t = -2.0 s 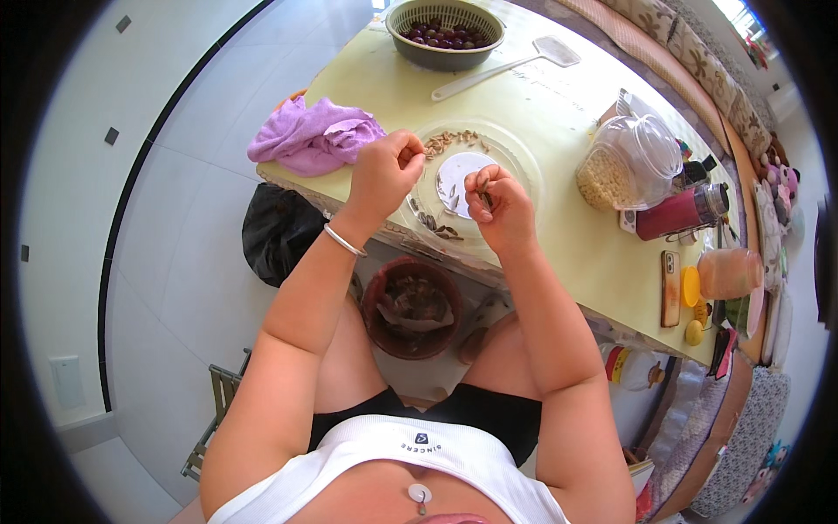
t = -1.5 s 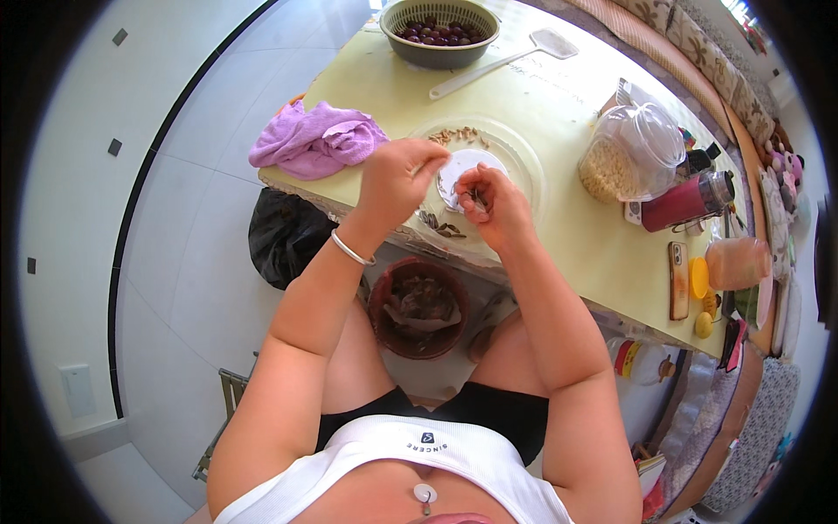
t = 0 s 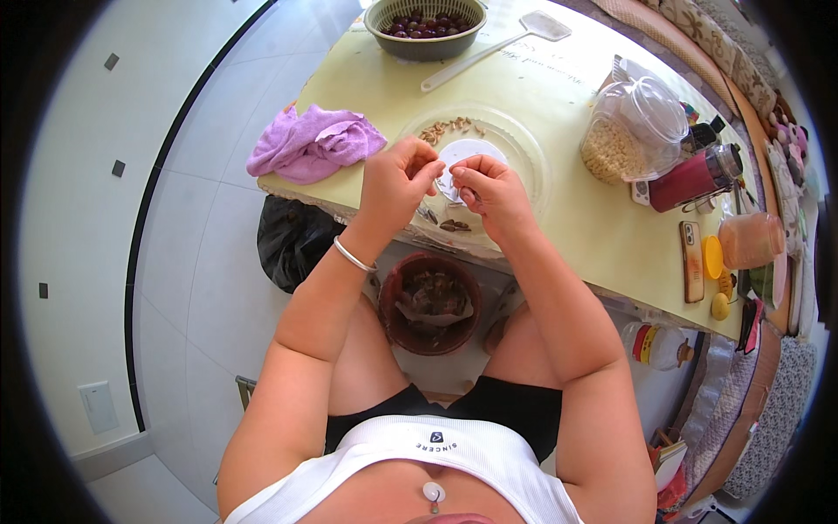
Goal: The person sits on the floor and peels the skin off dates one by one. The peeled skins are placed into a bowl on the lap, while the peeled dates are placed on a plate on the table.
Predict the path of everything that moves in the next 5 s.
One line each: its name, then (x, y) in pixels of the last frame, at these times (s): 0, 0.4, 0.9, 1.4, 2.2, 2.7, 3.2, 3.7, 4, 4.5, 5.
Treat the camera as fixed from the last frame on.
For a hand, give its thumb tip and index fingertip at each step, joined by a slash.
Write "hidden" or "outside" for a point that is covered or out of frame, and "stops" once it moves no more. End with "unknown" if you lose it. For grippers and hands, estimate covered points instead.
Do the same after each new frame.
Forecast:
sunflower seed: (440, 165) (455, 171) (457, 180) (455, 183) (437, 170) hidden hidden hidden hidden hidden hidden
left hand: (438, 168)/(439, 163) (447, 179)/(453, 165) (455, 190)/(461, 175) (455, 189)/(459, 176) (445, 172)/(445, 170) (412, 173)/(405, 164) (417, 200)/(408, 190) (435, 180)/(439, 172) (437, 176)/(444, 166) (449, 188)/(452, 177) (454, 194)/(457, 185)
right hand: (457, 169)/(458, 172) (456, 172)/(457, 177) (457, 179)/(463, 185) (462, 180)/(472, 183) (452, 183)/(450, 179) (480, 169)/(476, 164) (463, 178)/(460, 174) (462, 168)/(458, 172) (453, 177)/(453, 178) (453, 180)/(453, 186) (454, 184)/(459, 189)

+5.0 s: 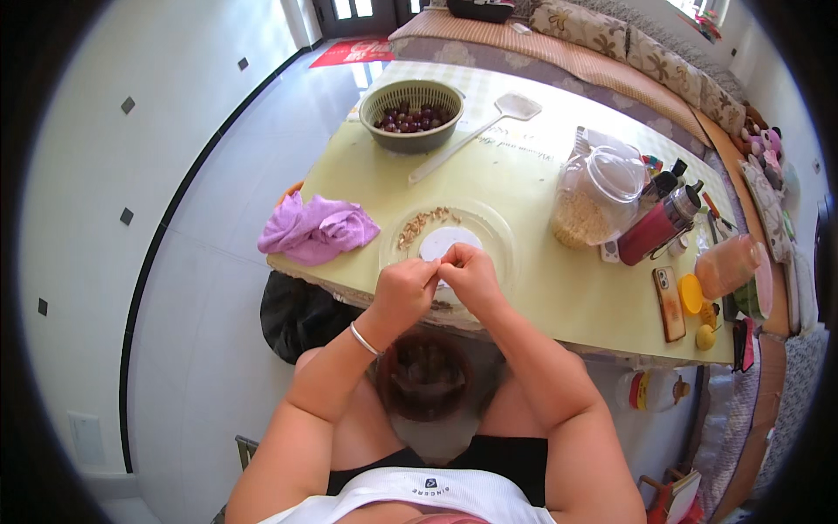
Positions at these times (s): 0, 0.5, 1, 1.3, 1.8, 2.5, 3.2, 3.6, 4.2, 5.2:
left hand: (438, 274)/(440, 265) (435, 268)/(438, 258) (436, 265)/(438, 259) (433, 261)/(433, 262) (430, 267)/(430, 267) (404, 237)/(405, 229) (431, 302)/(431, 294) (438, 303)/(442, 296) (437, 286)/(442, 279) (434, 273)/(436, 264)
right hand: (439, 264)/(443, 269) (446, 263)/(451, 264) (443, 260)/(448, 263) (438, 265)/(441, 265) (438, 266)/(441, 269) (459, 256)/(454, 253) (451, 246)/(448, 258) (454, 244)/(450, 254) (452, 248)/(448, 254) (436, 263)/(439, 268)

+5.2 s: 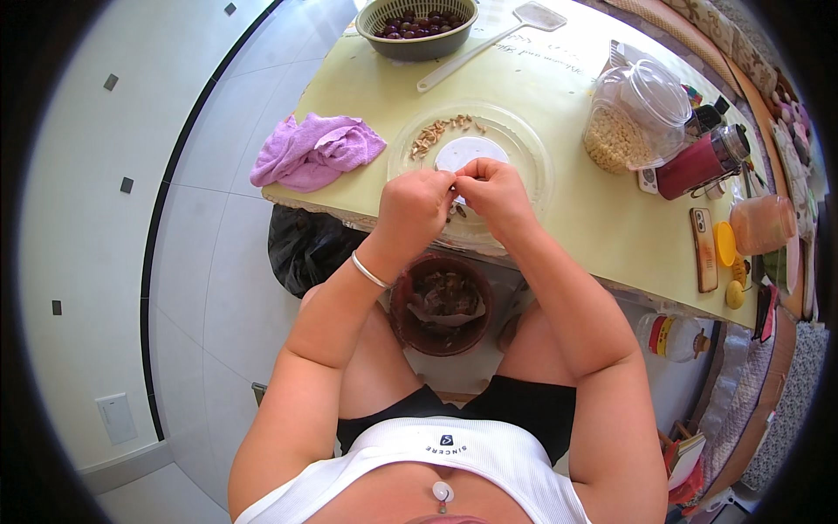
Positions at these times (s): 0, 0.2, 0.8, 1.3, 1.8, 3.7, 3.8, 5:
left hand: (452, 190)/(455, 179) (450, 190)/(453, 178) (451, 184)/(455, 170) (453, 191)/(453, 177) (441, 179)/(441, 164) (441, 207)/(448, 198) (442, 207)/(448, 199) (446, 186)/(451, 177)
right hand: (454, 178)/(458, 184) (454, 181)/(459, 185) (458, 178)/(462, 177) (458, 182)/(461, 183) (467, 171)/(467, 172) (474, 151)/(465, 155) (474, 152)/(465, 156) (453, 177)/(455, 182)

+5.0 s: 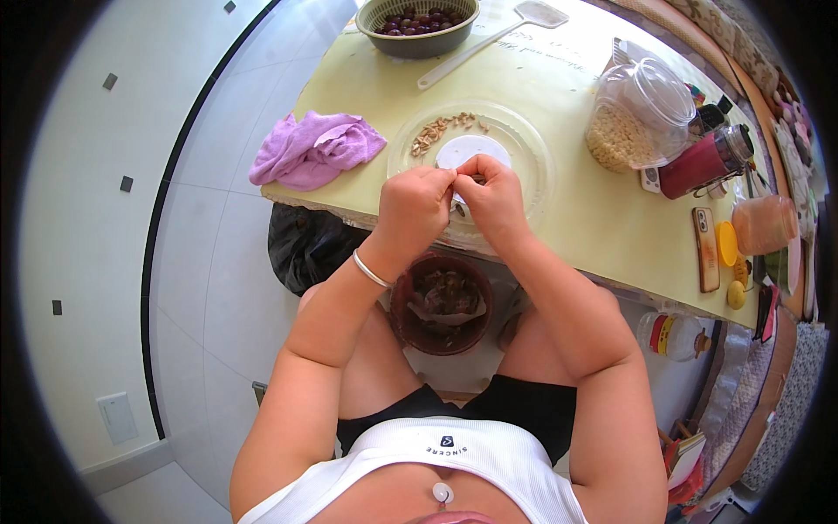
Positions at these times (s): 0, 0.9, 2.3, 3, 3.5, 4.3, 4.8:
handful of dark seed shells: (478, 179) (472, 195) (465, 192) (498, 184) (475, 194) stops
sunflower seed: (454, 177) (445, 171) (435, 165) hidden hidden hidden hidden
sunflower seed: hidden hidden hidden (452, 207) (444, 167) (448, 175) (438, 167)
left hand: (448, 185)/(454, 176) (441, 178)/(443, 165) (429, 161)/(430, 160) (444, 207)/(454, 197) (439, 170)/(441, 158) (448, 182)/(448, 168) (436, 169)/(436, 161)
right hand: (455, 176)/(457, 181) (457, 172)/(454, 173) (462, 154)/(446, 175) (486, 143)/(479, 164) (456, 169)/(458, 175) (457, 175)/(459, 177) (463, 172)/(454, 171)

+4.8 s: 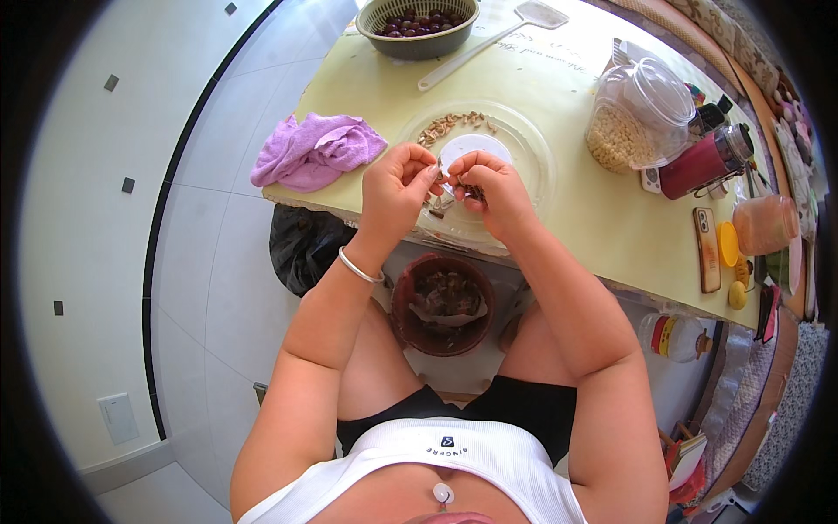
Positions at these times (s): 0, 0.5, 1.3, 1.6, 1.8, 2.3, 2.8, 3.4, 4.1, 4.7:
left hand: (438, 170)/(438, 162) (421, 160)/(419, 148) (423, 201)/(418, 188) (432, 185)/(424, 180) (432, 168)/(435, 162) (446, 188)/(453, 178) (446, 183)/(452, 168) (438, 181)/(439, 173) (432, 170)/(434, 163) (427, 161)/(422, 157)
right hand: (464, 173)/(456, 172) (465, 160)/(455, 172) (461, 163)/(454, 176) (452, 171)/(450, 178) (445, 177)/(446, 181) (450, 177)/(453, 183) (457, 178)/(461, 178) (448, 178)/(448, 181) (461, 178)/(464, 176) (458, 172)/(452, 170)

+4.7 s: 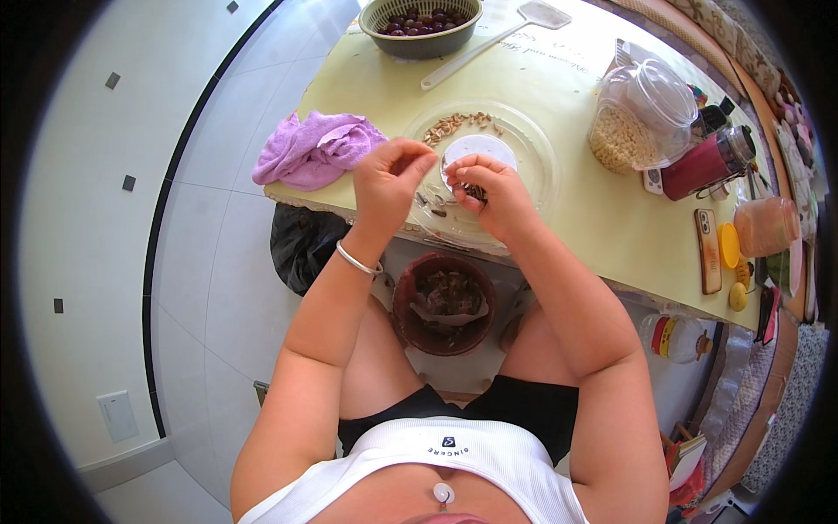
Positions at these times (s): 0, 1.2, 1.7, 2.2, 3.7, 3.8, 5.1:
left hand: (432, 160)/(427, 156) (422, 201)/(416, 194) (421, 196)/(417, 190) (417, 199)/(411, 194) (440, 172)/(443, 162) stops

